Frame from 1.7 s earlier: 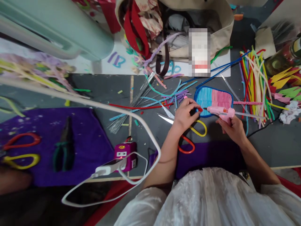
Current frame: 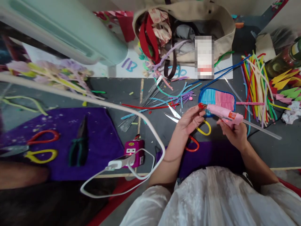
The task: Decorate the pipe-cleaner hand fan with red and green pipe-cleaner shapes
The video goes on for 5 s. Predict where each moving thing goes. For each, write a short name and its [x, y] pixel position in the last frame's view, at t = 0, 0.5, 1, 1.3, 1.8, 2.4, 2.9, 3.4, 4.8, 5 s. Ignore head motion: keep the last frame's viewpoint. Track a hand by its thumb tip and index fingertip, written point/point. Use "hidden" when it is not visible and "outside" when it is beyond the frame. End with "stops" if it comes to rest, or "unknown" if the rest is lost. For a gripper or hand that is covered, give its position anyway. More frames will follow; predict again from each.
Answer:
pink hot glue gun: [227, 116] [226, 115] [227, 115] [226, 116] [257, 106] [269, 107] [269, 106] [268, 107] [286, 120] [289, 123]
small red pipe-cleaner heart: [201, 106] [201, 107] [202, 107] [202, 107] [206, 107] [206, 109] [206, 109] [207, 109] [210, 110] [210, 110]
left hand: [202, 106]/[201, 108] [202, 107]/[201, 108] [202, 107]/[201, 108] [202, 107]/[202, 108] [206, 109]/[205, 107] [204, 111]/[205, 108] [203, 112]/[205, 106] [205, 111]/[206, 110] [191, 110]/[194, 108] [198, 112]/[201, 107]
right hand: [220, 122]/[219, 121] [220, 123]/[220, 125] [220, 123]/[220, 123] [219, 123]/[220, 122] [247, 114]/[239, 114] [255, 112]/[246, 113] [256, 112]/[248, 113] [254, 112]/[246, 113] [260, 115]/[253, 114] [265, 115]/[257, 110]

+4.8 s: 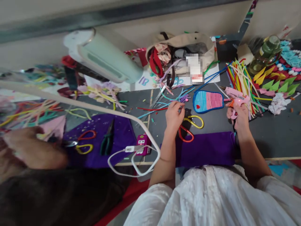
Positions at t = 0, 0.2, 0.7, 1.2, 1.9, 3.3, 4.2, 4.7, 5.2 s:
pink hot glue gun: [238, 99] [241, 99] [278, 109] [285, 123] [283, 127] [281, 129] stops
small red pipe-cleaner heart: [198, 107] [198, 107] [198, 107] [198, 107] [198, 107] [196, 98] [188, 106] [194, 107] [197, 113]
blue and pink pipe-cleaner fan: [209, 101] [209, 101] [209, 101] [209, 101] [209, 101] [209, 111] [204, 119] [206, 121] [207, 129]
left hand: [184, 108]/[186, 106] [190, 109]/[192, 105] [187, 109]/[188, 105] [185, 115]/[185, 110] [186, 119]/[187, 114] [184, 104]/[188, 103] [189, 111]/[185, 101] [186, 108]/[189, 103] [190, 114]/[192, 106]
right hand: [234, 103]/[231, 104] [237, 102]/[234, 100] [271, 116]/[272, 116] [276, 125]/[280, 125] [276, 130]/[277, 130] [217, 131]/[219, 132] [214, 139]/[216, 139] [214, 141]/[216, 142] [217, 141]/[212, 135]

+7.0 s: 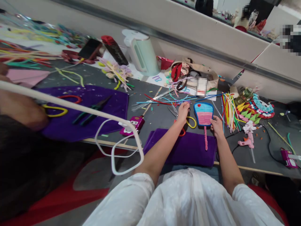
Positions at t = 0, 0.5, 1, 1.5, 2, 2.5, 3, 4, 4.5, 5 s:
long red pipe cleaner: [160, 102] [160, 102] [160, 102] [160, 102] [161, 99] [161, 97] [146, 71] [134, 91] [163, 113] [178, 128]
scissors with red and yellow handles: [184, 122] [184, 122] [184, 122] [184, 122] [184, 122] [184, 122] [178, 121] [177, 118] [170, 115] [170, 112]
left hand: [190, 105]/[190, 104] [177, 110]/[178, 107] [166, 125]/[169, 124] [197, 133]/[202, 130] unknown
right hand: [210, 119]/[212, 117] [214, 121]/[215, 121] [223, 120]/[224, 122] [192, 135]/[191, 125] [234, 135]/[233, 133] [234, 134]/[233, 131] [184, 129]/[185, 122] [181, 125]/[182, 116] [178, 119]/[177, 117] [203, 109]/[201, 109]

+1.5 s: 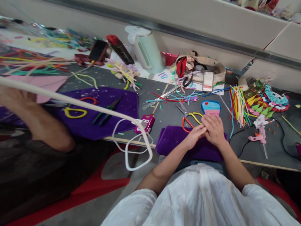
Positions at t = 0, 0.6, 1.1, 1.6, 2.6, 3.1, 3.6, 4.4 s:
long red pipe cleaner: [168, 100] [168, 96] [168, 93] [152, 68] [143, 90] [172, 110] [188, 124] [181, 123]
scissors with red and yellow handles: [188, 116] [188, 116] [188, 116] [186, 116] [186, 114] [178, 111] stops
right hand: [201, 131]/[200, 121] [244, 130]/[244, 127] [244, 129]/[243, 126] [193, 125]/[193, 117] [189, 121]/[190, 112] [186, 115]/[185, 113] [211, 104]/[209, 104] [205, 104]/[204, 104]

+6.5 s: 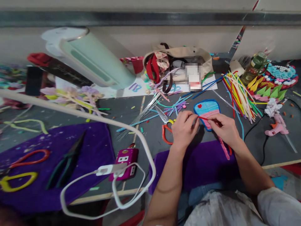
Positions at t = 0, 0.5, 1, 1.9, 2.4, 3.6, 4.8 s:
long red pipe cleaner: [217, 126] [217, 126] [216, 125] [216, 125] [215, 126] [215, 130] [209, 158]
left hand: [198, 119]/[199, 117] [199, 119]/[199, 118] [198, 118]/[199, 118] [197, 118]/[198, 115] [196, 117]/[197, 116] [195, 115]/[195, 117] [200, 120]/[196, 124]
right hand: [209, 122]/[206, 121] [209, 123]/[205, 122] [208, 123]/[204, 124] [209, 122]/[205, 122] [207, 123]/[204, 123] [205, 126]/[204, 128] [211, 120]/[208, 117]

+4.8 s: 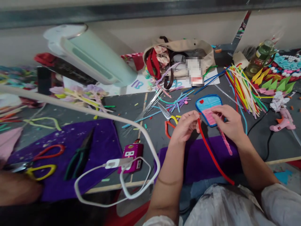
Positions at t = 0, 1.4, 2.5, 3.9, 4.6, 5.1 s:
long red pipe cleaner: [211, 153] [211, 141] [212, 139] [201, 154] [205, 148] [208, 139]
left hand: [201, 115]/[197, 119] [212, 120]/[208, 121] [212, 119]/[209, 120] [209, 117]/[206, 121] stops
right hand: [213, 115]/[209, 112] [212, 115]/[208, 115] [211, 114]/[210, 117] [207, 117]/[209, 116] [212, 110]/[214, 114] [212, 114]/[209, 112]

